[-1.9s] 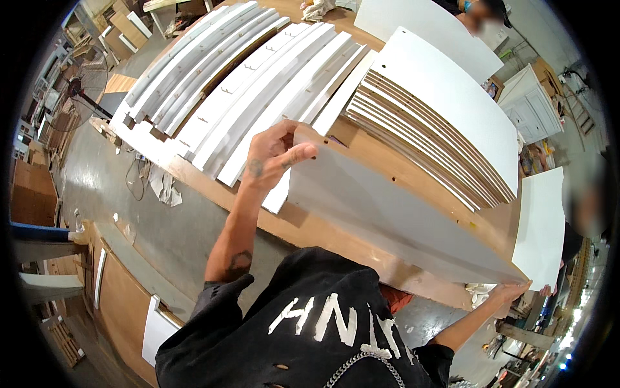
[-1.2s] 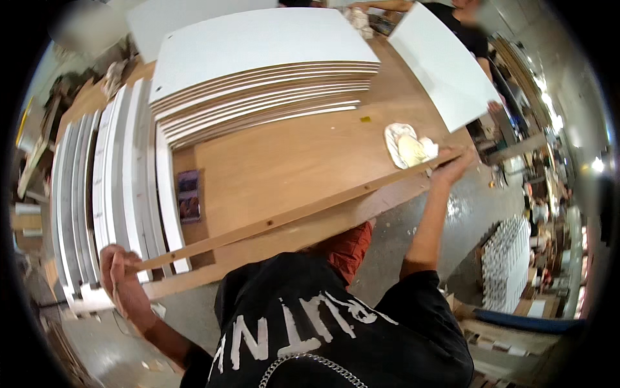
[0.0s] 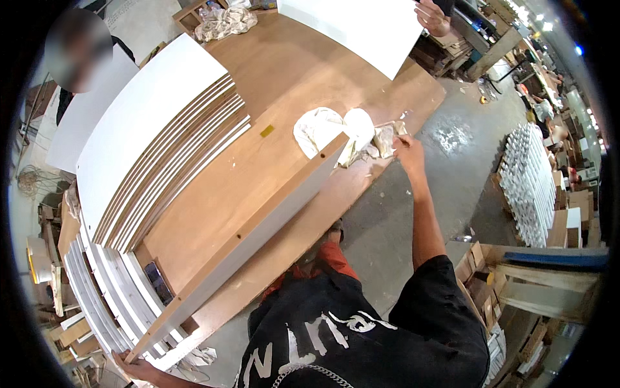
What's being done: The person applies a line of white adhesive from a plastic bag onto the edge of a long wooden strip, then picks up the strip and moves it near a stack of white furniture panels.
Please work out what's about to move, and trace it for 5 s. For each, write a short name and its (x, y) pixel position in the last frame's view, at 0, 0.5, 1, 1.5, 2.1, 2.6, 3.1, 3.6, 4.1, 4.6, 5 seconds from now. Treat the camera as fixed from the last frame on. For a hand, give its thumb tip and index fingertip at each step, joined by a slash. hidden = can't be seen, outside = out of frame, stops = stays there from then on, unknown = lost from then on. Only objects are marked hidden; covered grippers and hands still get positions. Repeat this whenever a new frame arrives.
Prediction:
white furniture panel with drilled edge: (254, 236) (242, 272) (259, 241) (232, 251) (229, 251) (169, 316) (146, 345) (122, 371) stops
plastic bag of yellow glue: (325, 133) (332, 138) (362, 86) (493, 130) (510, 169) (91, 314) (91, 331) (116, 323) (122, 321) stops
left hand: (122, 352)/(114, 348) (117, 362)/(125, 365) (125, 354)/(124, 346) (118, 343)/(119, 334) (117, 340)/(122, 331) (119, 347)/(129, 340) (123, 351)/(137, 344) (122, 372)/(117, 367) (135, 364)/(120, 357) (130, 364)/(122, 365) (129, 361)/(121, 365)
right hand: (394, 139)/(393, 141) (335, 155)/(341, 154) (377, 78)/(380, 83) (512, 126)/(498, 89) (569, 197)/(507, 71) unknown

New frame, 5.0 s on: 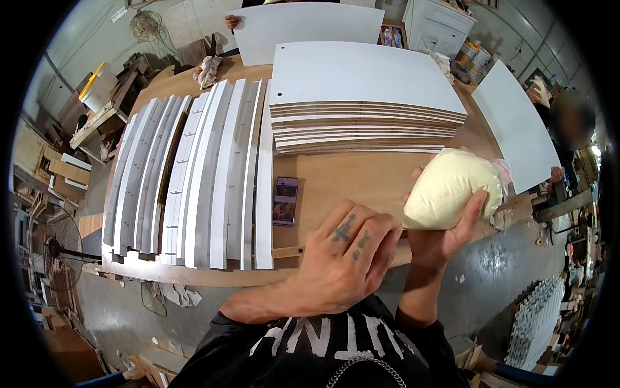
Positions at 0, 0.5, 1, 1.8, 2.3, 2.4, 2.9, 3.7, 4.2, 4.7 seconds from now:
white furniture panel with drilled edge: (402, 238) (402, 238) (402, 238) (338, 233) (337, 234) (337, 234) (336, 233) (329, 234) (353, 224) (354, 224)
plastic bag of yellow glue: (453, 188) (451, 184) (452, 178) (374, 179) (360, 181) (360, 180) (360, 177) (351, 184) (433, 174) (434, 178)
left hand: (388, 233)/(391, 227) (385, 228)/(389, 218) (309, 206)/(313, 211) (273, 196)/(281, 216) (274, 195)/(284, 218) (275, 194)/(285, 213) (275, 191)/(282, 219) (265, 190)/(282, 219) (264, 194)/(280, 216) (266, 192)/(278, 207)
right hand: (485, 195)/(466, 157) (482, 190)/(465, 155) (486, 182)/(471, 153) (392, 178)/(394, 135) (354, 188)/(388, 130) (355, 186)/(385, 130) (362, 175)/(381, 126) (353, 193)/(372, 141) (451, 175)/(460, 135) (447, 181)/(458, 144)

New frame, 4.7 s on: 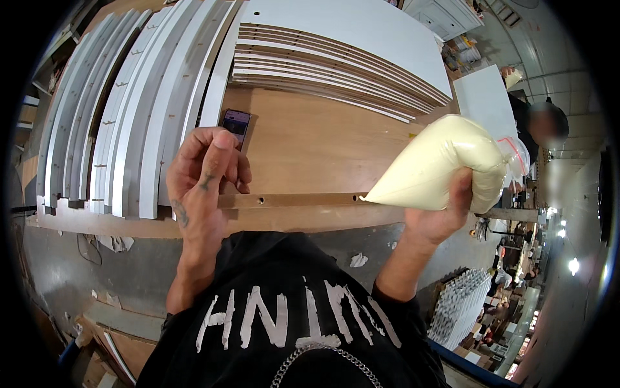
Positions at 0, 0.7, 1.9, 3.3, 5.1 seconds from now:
white furniture panel with drilled edge: (344, 200) (337, 195) (386, 206) (394, 203) (382, 204)
plastic bag of yellow glue: (444, 165) (441, 160) (489, 174) (476, 178) (497, 184)
left hand: (219, 132)/(233, 154) (215, 132)/(225, 172) (189, 148)/(221, 156) (180, 165)/(226, 166) (158, 194)/(184, 191)
right hand: (462, 176)/(479, 139) (468, 171)/(479, 133) (513, 187)/(508, 159) (503, 191)/(498, 162) (514, 189)/(509, 164)

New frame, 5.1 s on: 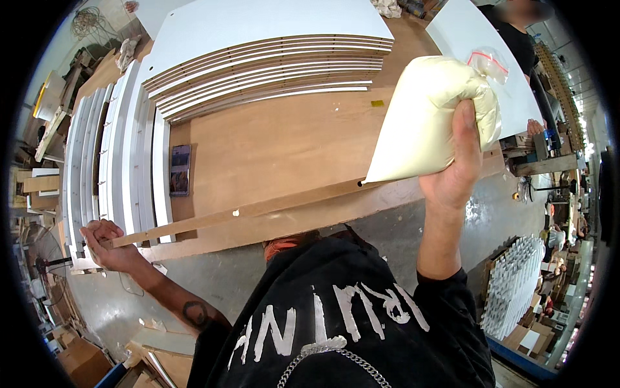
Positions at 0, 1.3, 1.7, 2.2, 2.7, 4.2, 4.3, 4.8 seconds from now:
white furniture panel with drilled edge: (295, 200) (293, 200) (316, 178) (308, 177) (303, 180) (323, 170) (320, 172) (318, 173)
plastic bag of yellow glue: (431, 116) (433, 131) (509, 116) (486, 109) (487, 110) (533, 130) (530, 129) (529, 127)
left hand: (85, 231)/(98, 227) (84, 234)/(100, 230) (85, 219)/(99, 213) (82, 218)/(95, 213) (81, 218)/(93, 214) stops
right hand: (471, 113)/(448, 71) (448, 130)/(454, 95) (541, 120)/(521, 88) (512, 106)/(499, 83) (512, 109)/(499, 85) (554, 133)/(547, 117) (549, 128)/(544, 116) (544, 121)/(538, 111)

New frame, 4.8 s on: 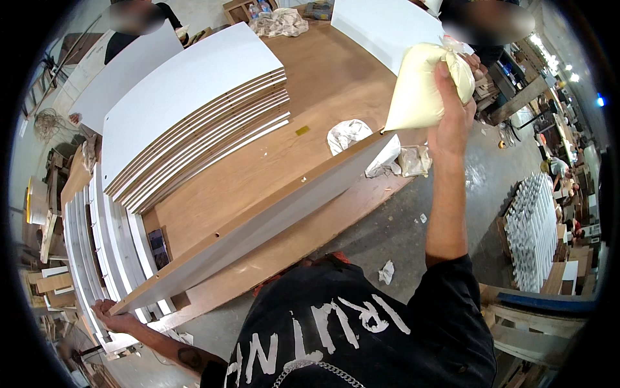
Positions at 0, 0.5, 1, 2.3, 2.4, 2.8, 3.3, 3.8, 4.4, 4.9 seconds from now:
white furniture panel with drilled edge: (269, 218) (270, 217) (270, 218) (259, 219) (257, 218) (254, 207) (251, 208) stops
plastic bag of yellow glue: (428, 87) (428, 87) (428, 89) (430, 167) (427, 158) (416, 153) (412, 155) stops
plastic bag of white glue: (385, 156) (385, 156) (385, 156) (385, 156) (385, 156) (385, 156) (385, 156) (385, 156) (384, 144) (454, 91)
right hand: (442, 67)/(438, 59) (443, 68)/(439, 58) (439, 72)/(435, 63) (441, 167)/(431, 156) (438, 156)/(427, 147) (425, 152)/(419, 149) (426, 155)/(419, 156) (396, 175)/(404, 180) (378, 142)/(394, 142) (465, 102)/(450, 90)

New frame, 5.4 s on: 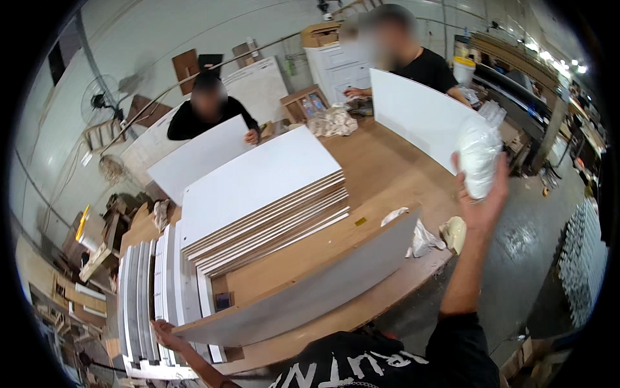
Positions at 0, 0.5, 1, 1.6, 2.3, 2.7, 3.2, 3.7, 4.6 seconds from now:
white furniture panel with drilled edge: (310, 288) (280, 312) (260, 319) (228, 321) (222, 324) (199, 329) (185, 334) stops
plastic bag of white glue: (479, 155) (382, 255) (300, 346) (274, 354) (221, 309) (194, 305) (169, 312) stops
left hand: (151, 323)/(163, 323) (157, 323)/(174, 327) (164, 321)/(183, 326) (162, 319)/(184, 325) (189, 334)/(192, 322) (192, 340)/(194, 329) stops
right hand: (505, 158)/(485, 139) (427, 261)/(379, 224) (346, 369)/(304, 305) (307, 380)/(288, 323) (234, 326)/(237, 283) (192, 314)/(208, 281) (171, 323)/(177, 292) stops

